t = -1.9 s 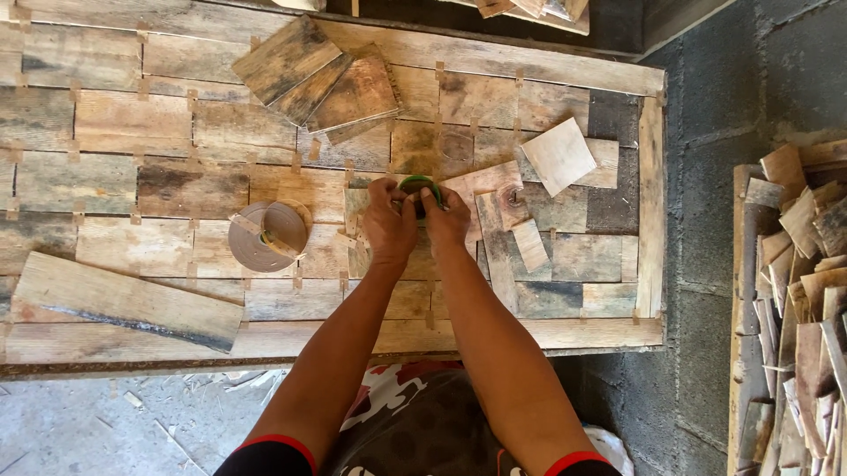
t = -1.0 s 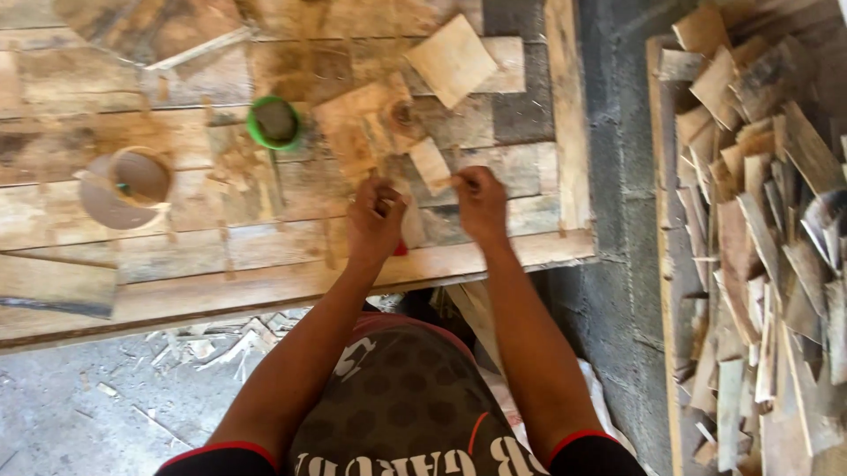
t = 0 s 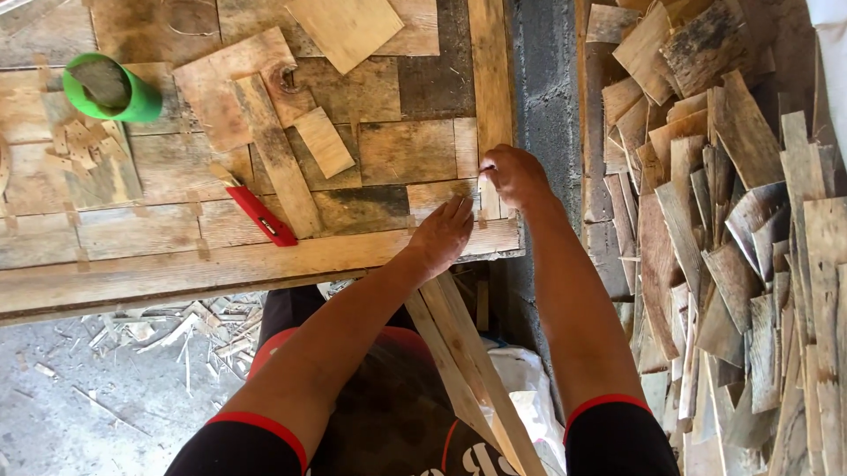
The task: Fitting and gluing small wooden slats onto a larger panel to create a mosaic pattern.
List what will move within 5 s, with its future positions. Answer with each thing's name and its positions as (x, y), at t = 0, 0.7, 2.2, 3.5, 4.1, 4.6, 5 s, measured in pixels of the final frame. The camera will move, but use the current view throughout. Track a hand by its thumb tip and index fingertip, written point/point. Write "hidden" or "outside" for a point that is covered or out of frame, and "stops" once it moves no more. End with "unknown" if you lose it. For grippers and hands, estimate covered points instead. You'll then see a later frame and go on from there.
small brown paper tape strip: (482, 182) (478, 184) (480, 184) (477, 200) hidden hidden hidden
left hand: (458, 235)/(467, 211) (459, 234)/(478, 204) (468, 237)/(480, 204) (427, 263)/(433, 227) (245, 305)/(187, 266) (159, 321)/(85, 304) (87, 317)/(28, 310)
right hand: (481, 174)/(483, 177) (474, 175)/(478, 177) (474, 169)/(496, 164) (482, 190)/(487, 156) (460, 159)/(463, 157) (197, 200)/(191, 182) (127, 204)/(120, 186)

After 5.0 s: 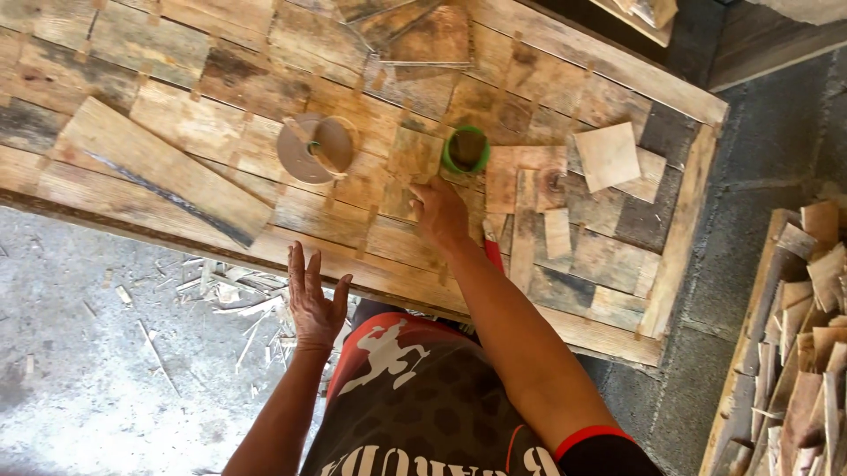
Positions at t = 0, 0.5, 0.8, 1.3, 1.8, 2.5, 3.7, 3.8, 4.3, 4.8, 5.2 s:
small brown paper tape strip: hidden hidden (391, 179) (416, 180) (476, 170) (493, 161) (498, 162) (496, 159) (484, 159) (478, 156) (509, 195)
left hand: (349, 276)/(317, 249) (325, 264)/(291, 240) (329, 248)/(299, 222) (412, 177)/(412, 175) (470, 162)/(468, 161) (492, 156)/(466, 140) (486, 159)/(475, 127) (484, 158)/(472, 127) (479, 153)/(470, 128) (470, 159)/(454, 140) (500, 199)/(482, 180)
right hand: (413, 202)/(413, 186) (393, 190)/(400, 174) (391, 185)/(396, 176) (419, 188)/(420, 172) (482, 177)/(483, 174) (498, 160)/(517, 156) (510, 164)/(527, 146) (514, 163)/(531, 147) (487, 157)/(501, 154) (501, 157)/(506, 158) (520, 195)/(518, 195)

